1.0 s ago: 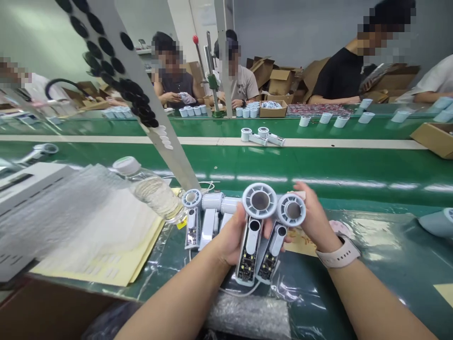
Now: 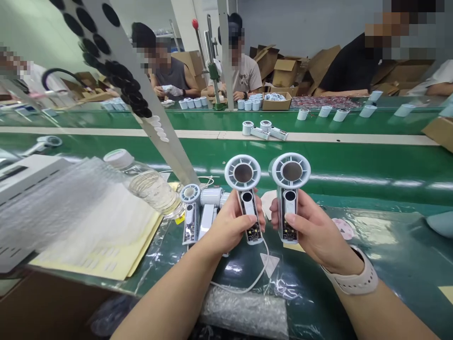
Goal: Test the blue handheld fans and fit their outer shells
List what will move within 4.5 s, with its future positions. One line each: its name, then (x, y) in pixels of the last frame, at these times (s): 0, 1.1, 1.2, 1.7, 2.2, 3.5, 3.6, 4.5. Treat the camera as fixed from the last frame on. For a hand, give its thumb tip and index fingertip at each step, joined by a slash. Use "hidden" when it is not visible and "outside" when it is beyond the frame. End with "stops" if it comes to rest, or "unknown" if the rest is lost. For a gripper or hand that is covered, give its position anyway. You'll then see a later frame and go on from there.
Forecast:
light blue handheld fan: (246, 196) (248, 196) (247, 195) (247, 195) (249, 195) (248, 201) (243, 198) (258, 199)
light blue handheld fan: (290, 195) (289, 199) (288, 196) (284, 198) (288, 197) (284, 199) (280, 197) (297, 207)
left hand: (262, 219)/(256, 197) (260, 207)/(254, 196) (260, 203)/(252, 194) (259, 204)/(252, 196) (261, 202)/(252, 194) (259, 209)/(260, 196) (254, 206)/(256, 195) (257, 206)/(259, 190)
right hand: (283, 212)/(278, 200) (283, 204)/(278, 204) (283, 202)/(279, 202) (278, 201)/(276, 203) (282, 200)/(278, 202) (290, 196)/(277, 193) (284, 204)/(274, 190) (305, 195)/(293, 194)

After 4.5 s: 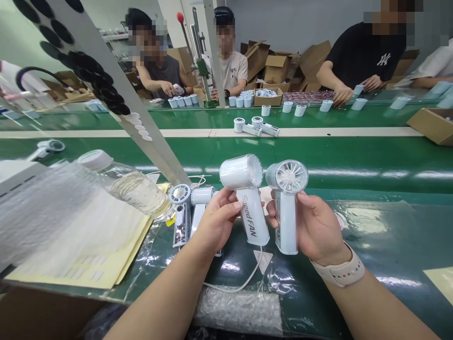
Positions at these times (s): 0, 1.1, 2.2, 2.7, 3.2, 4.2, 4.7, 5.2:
light blue handheld fan: (248, 196) (254, 200) (177, 205) (231, 210) (243, 217) (246, 213) stops
light blue handheld fan: (287, 202) (288, 203) hidden (297, 204) (293, 208) (284, 217) (283, 222) (284, 221)
left hand: (246, 203)/(249, 187) (251, 204)/(254, 183) (195, 209)/(214, 198) (243, 199)/(246, 204) (255, 205)/(248, 202) (267, 221)/(262, 209) (264, 208)/(263, 212) (264, 207)/(260, 203)
right hand: (294, 190)/(282, 190) (290, 190)/(278, 182) unknown

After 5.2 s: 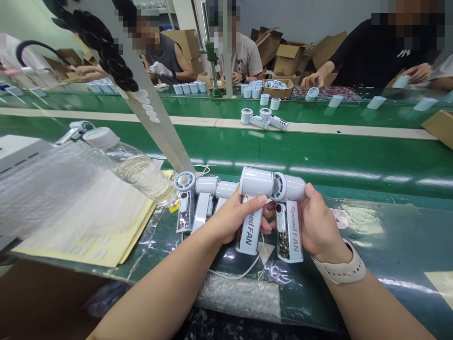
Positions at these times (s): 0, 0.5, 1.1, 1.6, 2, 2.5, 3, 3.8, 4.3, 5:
light blue handheld fan: (253, 206) (252, 205) (373, 205) hidden hidden hidden hidden hidden hidden hidden
light blue handheld fan: (289, 214) (273, 212) (393, 214) hidden hidden hidden hidden hidden hidden hidden
light blue handheld fan: (205, 201) (205, 201) (211, 206) (215, 209) (233, 195) (241, 186) (227, 179) (219, 189) (210, 187) (226, 190)
light blue handheld fan: (224, 196) (224, 196) (224, 196) (238, 221) (245, 202) (253, 201) (234, 165) (232, 181) (229, 178) (254, 184)
light blue handheld fan: (185, 200) (185, 200) (185, 200) (194, 208) (194, 201) stops
white charging cable: (248, 270) (248, 270) (248, 270) (248, 270) (253, 281) (265, 312) (253, 302) (247, 311) (249, 302) (255, 291)
left hand: (273, 198)/(265, 195) (239, 186)/(256, 178) (239, 192)/(231, 177) (253, 216)/(237, 193) (247, 219)/(240, 205) (246, 217)/(241, 194) (236, 181)/(239, 174) (188, 179)/(231, 191) (178, 178)/(223, 189) (200, 172)/(236, 189)
right hand: (301, 180)/(272, 190) (273, 206)/(278, 176) (350, 212)/(379, 174) unknown

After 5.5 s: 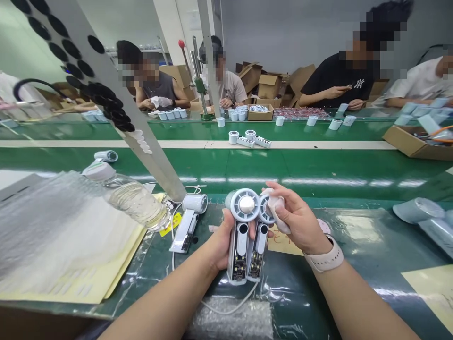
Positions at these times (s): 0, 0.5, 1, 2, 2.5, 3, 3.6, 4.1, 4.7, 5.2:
light blue handheld fan: (241, 234) (243, 237) (254, 250) (219, 233) (226, 203) (234, 206) (232, 203) stops
light blue handheld fan: (261, 236) (261, 241) (272, 262) (247, 224) (271, 203) (261, 208) (261, 210) (266, 215) (263, 214) (264, 207)
small white wiping cloth: (277, 210) (275, 213) (281, 222) (274, 206) stops
left hand: (226, 210)/(251, 240) (227, 214)/(255, 244) (247, 215)/(262, 260) (205, 216)/(235, 232) (232, 209)/(235, 200) (247, 224)/(242, 207) (244, 217)/(241, 201) (243, 208)/(236, 201) (243, 207)/(237, 200) (234, 200)/(232, 198)
right hand: (272, 208)/(269, 197) (270, 198)/(258, 201) (282, 213)/(259, 200) (266, 206)/(276, 186) (262, 215)/(260, 207) (255, 219)/(253, 207) (256, 219)/(251, 211) (261, 214)/(257, 219) (259, 214)/(256, 217) (260, 217)/(258, 211)

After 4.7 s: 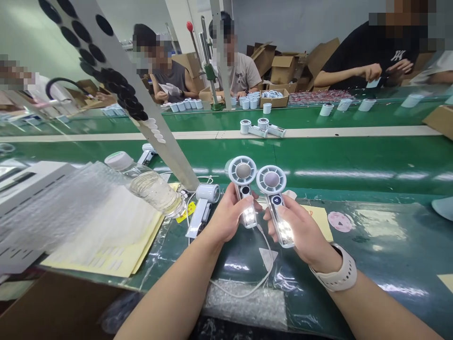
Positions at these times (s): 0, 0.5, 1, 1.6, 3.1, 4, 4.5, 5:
light blue handheld fan: (245, 191) (243, 189) (251, 187) (254, 201) (261, 201) (256, 220) (209, 208) (223, 195)
light blue handheld fan: (277, 204) (279, 197) (285, 203) (291, 206) (293, 203) (297, 215) hidden hidden
left hand: (257, 196)/(249, 190) (247, 189)/(245, 187) (254, 197)/(248, 179) (255, 228)/(263, 196) (256, 210)/(252, 196) (264, 221)/(267, 205) (209, 196)/(229, 189) (243, 203)/(241, 182)
right hand: (274, 203)/(269, 207) (274, 207)/(271, 201) (279, 210)/(274, 206) (302, 194)/(278, 209) (297, 189)/(286, 179) (277, 226)/(282, 192) unknown

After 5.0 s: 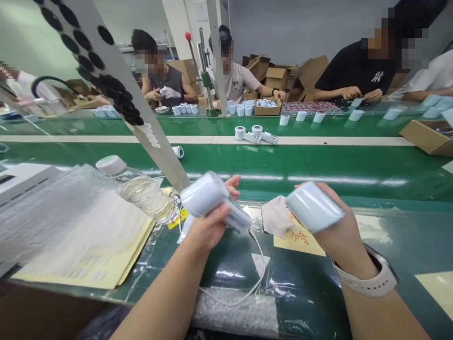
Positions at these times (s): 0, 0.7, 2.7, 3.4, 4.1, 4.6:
light blue handheld fan: (216, 203) (216, 209) (183, 164) stops
light blue handheld fan: hidden (303, 212) hidden (274, 221) (272, 220) (266, 237)
left hand: (234, 211)/(233, 190) (229, 208)/(239, 194) (246, 207)/(245, 194) (262, 229)/(264, 229) (255, 221)/(257, 229) (234, 197)/(223, 193)

